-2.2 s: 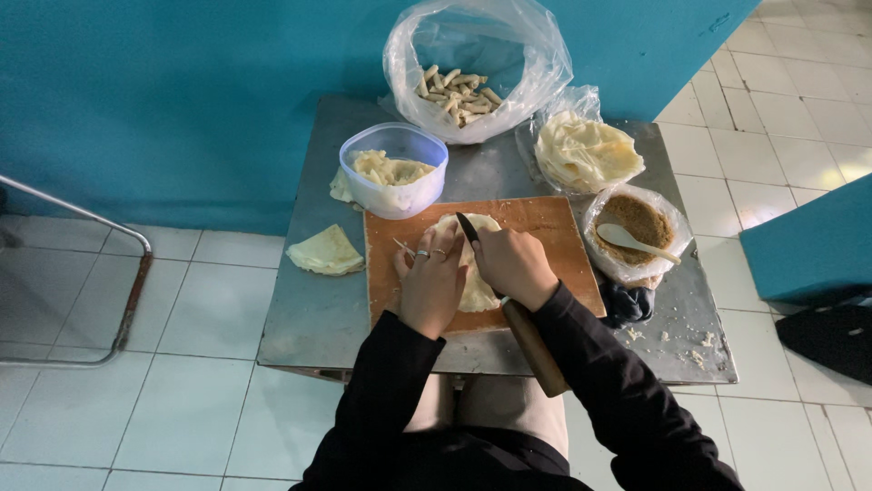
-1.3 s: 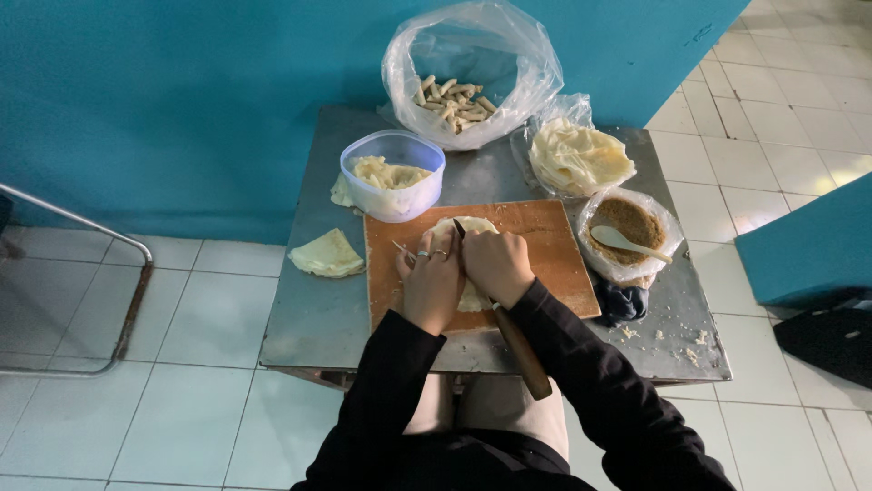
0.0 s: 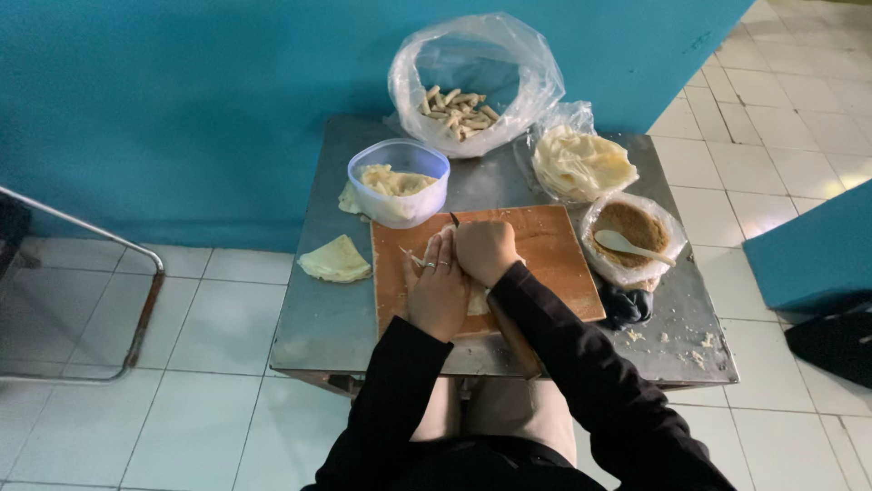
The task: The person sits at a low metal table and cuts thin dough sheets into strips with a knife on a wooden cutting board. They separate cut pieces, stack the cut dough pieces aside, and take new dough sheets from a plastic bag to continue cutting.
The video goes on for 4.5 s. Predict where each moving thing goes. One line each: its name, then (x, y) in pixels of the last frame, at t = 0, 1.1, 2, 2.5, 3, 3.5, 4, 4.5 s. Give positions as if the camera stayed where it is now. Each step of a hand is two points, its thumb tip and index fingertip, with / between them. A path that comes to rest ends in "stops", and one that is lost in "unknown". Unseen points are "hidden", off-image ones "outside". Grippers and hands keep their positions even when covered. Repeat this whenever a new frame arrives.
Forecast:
knife with wooden handle: (490, 297) (494, 310) (519, 323) (517, 330) (512, 330) (518, 324) (514, 327) (507, 326)
left hand: (466, 277)/(452, 239) (461, 271)/(450, 232) (466, 229)/(436, 217) (478, 220)/(456, 206) (473, 219)/(449, 221) (472, 243)/(451, 228) (469, 236)/(463, 226) (466, 235)/(467, 223)
right hand: (466, 245)/(473, 254) (469, 251)/(475, 257) (490, 275)/(495, 282) (480, 273)/(491, 279) (486, 278)/(491, 280) (482, 267)/(486, 275) (482, 274)/(490, 281) (488, 274)/(492, 278)

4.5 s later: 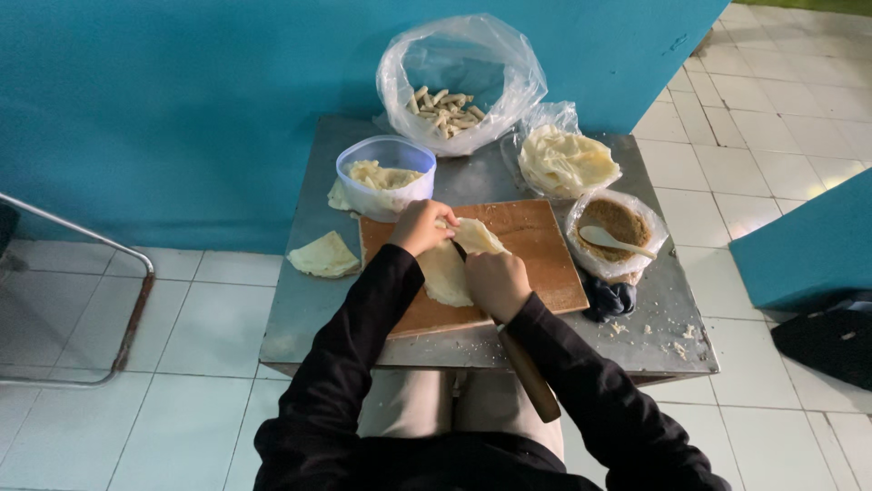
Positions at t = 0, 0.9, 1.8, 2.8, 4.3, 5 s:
knife with wooden handle: (497, 323) (522, 362) (531, 352) (526, 369) (563, 250) (563, 250)
thin pale dough sheet: (452, 263) (451, 260) (435, 282) (443, 300) (526, 249) (432, 244)
left hand: (456, 234)/(457, 222) (445, 229)/(450, 213) (425, 262)/(424, 244) (430, 291)/(445, 284) (472, 239)/(470, 230) (416, 227)/(380, 189)
right hand: (478, 272)/(482, 276) (490, 305)/(493, 302) (493, 306)/(495, 304) (493, 318)/(495, 309) (536, 235)/(532, 226) (462, 259)/(439, 255)

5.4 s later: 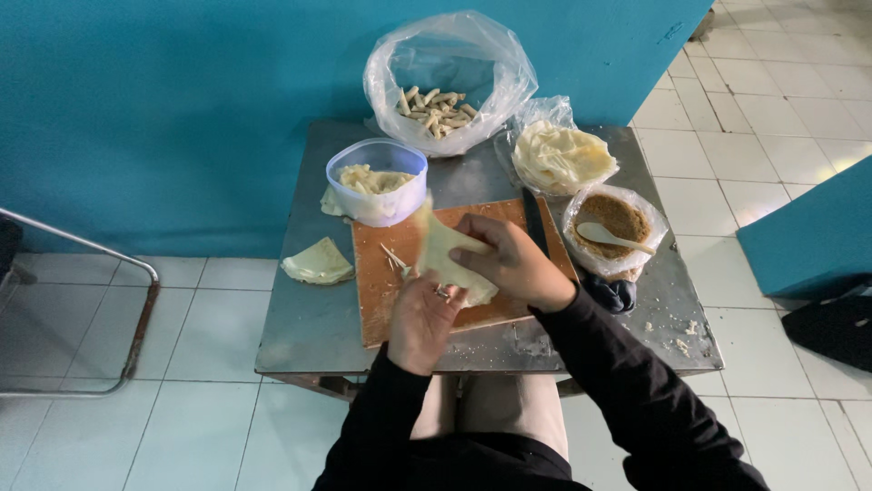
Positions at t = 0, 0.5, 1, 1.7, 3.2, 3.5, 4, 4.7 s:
knife with wooden handle: (541, 248) (541, 248) (541, 248) (540, 264) (476, 343) (476, 347) (475, 355) (473, 358)
thin pale dough sheet: (450, 259) (449, 278) (455, 281) (460, 281) (458, 277) (458, 278) (463, 265) (465, 261)
left hand: (425, 268)/(424, 245) (429, 277)/(420, 264) (423, 277)/(416, 254) (450, 296)/(455, 290) (458, 327)/(454, 287) (442, 279)/(445, 269) (446, 274)/(446, 269) (441, 281)/(448, 259)
right hand: (455, 257)/(453, 252) (471, 270)/(470, 256) (488, 276)/(485, 254) (525, 242)/(551, 239) (464, 315)/(468, 269) (464, 299)/(471, 293) (456, 282)/(466, 281) (456, 271)/(461, 278)

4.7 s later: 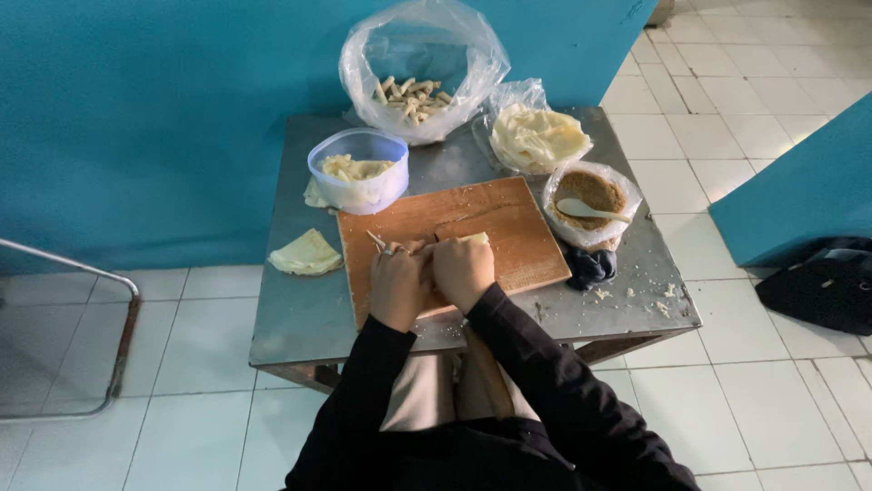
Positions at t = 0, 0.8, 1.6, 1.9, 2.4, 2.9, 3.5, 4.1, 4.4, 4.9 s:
knife with wooden handle: (466, 325) (474, 336) (491, 363) (489, 356) (506, 340) (481, 345) (484, 356) (496, 356) (504, 364) (503, 245)
thin pale dough sheet: (451, 248) (449, 253) (455, 262) (451, 260) (443, 266) (437, 265) (440, 263) (432, 270) (414, 283) (459, 252)
left hand: (429, 269)/(434, 247) (434, 272)/(436, 245) (439, 262)/(430, 246) (437, 262)/(432, 246) (429, 266)/(427, 256) (429, 262)/(428, 254) (426, 262)/(424, 253) (420, 266)/(419, 257) (404, 271)/(403, 263) (449, 234)/(441, 226)
right hand: (443, 260)/(448, 266) (446, 274)/(454, 277) (470, 298)/(475, 303) (466, 293)/(470, 299) (465, 271)/(480, 284) (456, 286)/(459, 289) (457, 288)/(460, 290) (460, 296)/(463, 296) (465, 303)/(472, 304) (468, 189)/(482, 196)

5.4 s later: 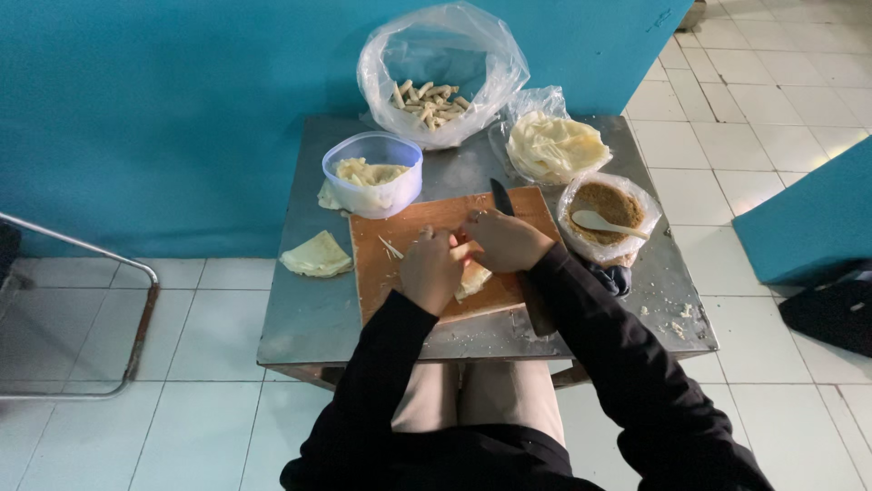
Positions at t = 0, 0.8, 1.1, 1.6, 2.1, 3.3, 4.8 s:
thin pale dough sheet: (471, 274) (471, 273) (422, 267) (310, 272) (311, 249) (312, 257) (312, 257)
stack of wedge-shaped dough pieces: (316, 256) (323, 258) (321, 265) (309, 285) (314, 268) (321, 270) (321, 270)
round pale dough sheet: hidden hidden hidden (557, 146) (557, 146) (567, 127) (451, 257)
left hand: (465, 257)/(447, 243) (334, 261)/(304, 238) (329, 261)/(312, 248) (317, 250)/(324, 234) (319, 259)/(317, 219) (457, 210)/(457, 184) (432, 255)/(404, 255)
right hand: (467, 260)/(460, 244) (473, 273)/(467, 246) (431, 263)/(419, 240) (319, 265)/(317, 250) (324, 242)/(318, 222) (580, 107)/(587, 120) (477, 288)/(471, 280)

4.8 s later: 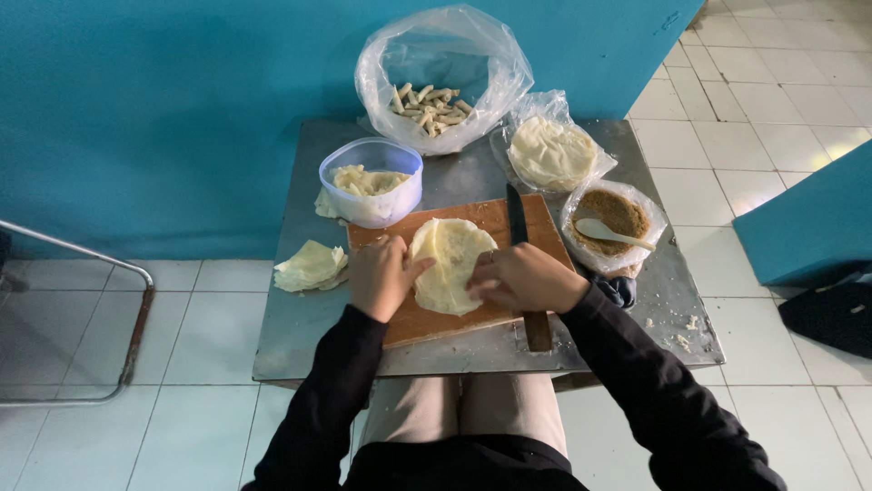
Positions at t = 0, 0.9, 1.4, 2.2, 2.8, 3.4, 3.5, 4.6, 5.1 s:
knife with wooden handle: (525, 262) (525, 262) (525, 262) (525, 262) (525, 262) (525, 262) (525, 262) (542, 263) (479, 299)
round pale dough sheet: (451, 265) (451, 274) (451, 272) (448, 274) (447, 267) (453, 266) (451, 265) (483, 248) (452, 264)
left hand: (431, 261)/(403, 261) (408, 267)/(411, 255) (412, 249)/(403, 245) (431, 268)/(408, 276) (411, 278)/(395, 279) (444, 277)/(436, 232) (445, 278)/(437, 231) (457, 233)/(445, 194) (439, 256)/(434, 226)
right hand: (478, 296)/(472, 288) (431, 251)/(425, 249) (444, 230)/(436, 228) (418, 246)/(409, 232) (440, 253)/(439, 237) (505, 211)/(509, 203) (525, 215)/(548, 218) (516, 199)/(522, 188) (451, 242)/(444, 211)

